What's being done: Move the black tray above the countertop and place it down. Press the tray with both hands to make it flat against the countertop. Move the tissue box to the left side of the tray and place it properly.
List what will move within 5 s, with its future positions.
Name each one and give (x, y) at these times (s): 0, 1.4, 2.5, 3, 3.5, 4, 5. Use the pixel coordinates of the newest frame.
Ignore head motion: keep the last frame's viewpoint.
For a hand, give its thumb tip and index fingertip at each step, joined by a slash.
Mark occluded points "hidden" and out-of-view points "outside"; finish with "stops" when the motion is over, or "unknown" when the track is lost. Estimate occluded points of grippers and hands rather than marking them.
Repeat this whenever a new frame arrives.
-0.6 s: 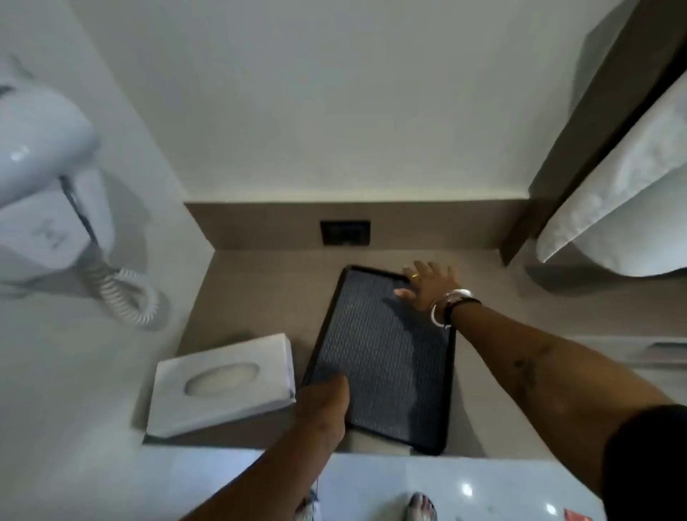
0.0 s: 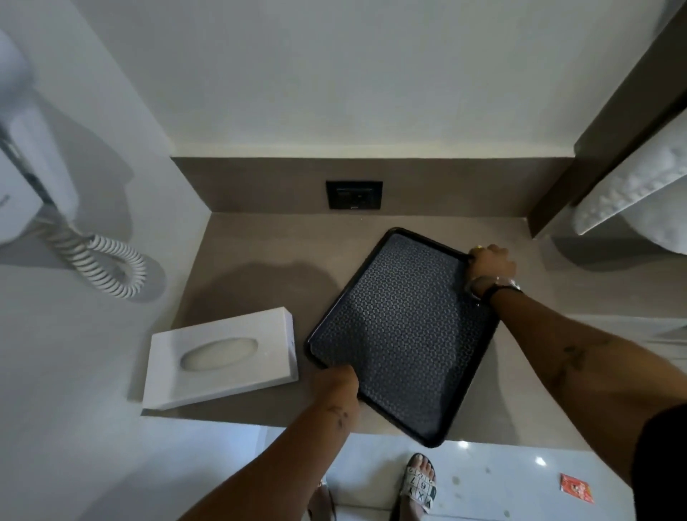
black textured tray: (404, 329) (394, 312) (391, 267) stops
white tissue box: (221, 358) (221, 358) (221, 358) (221, 358) (221, 358) (222, 355) (218, 259)
left hand: (340, 364)/(331, 365) (379, 351)/(354, 318) (365, 307)/(344, 275) (364, 297)/(345, 266) (271, 337)/(260, 284) (238, 397)/(233, 317) (255, 259)/(194, 238)
right hand: (473, 271)/(476, 261) (416, 353)/(439, 325) (397, 308)/(421, 284) (392, 306)/(417, 280) (324, 395)/(332, 353) (314, 406)/(328, 354) (316, 400)/(327, 352)

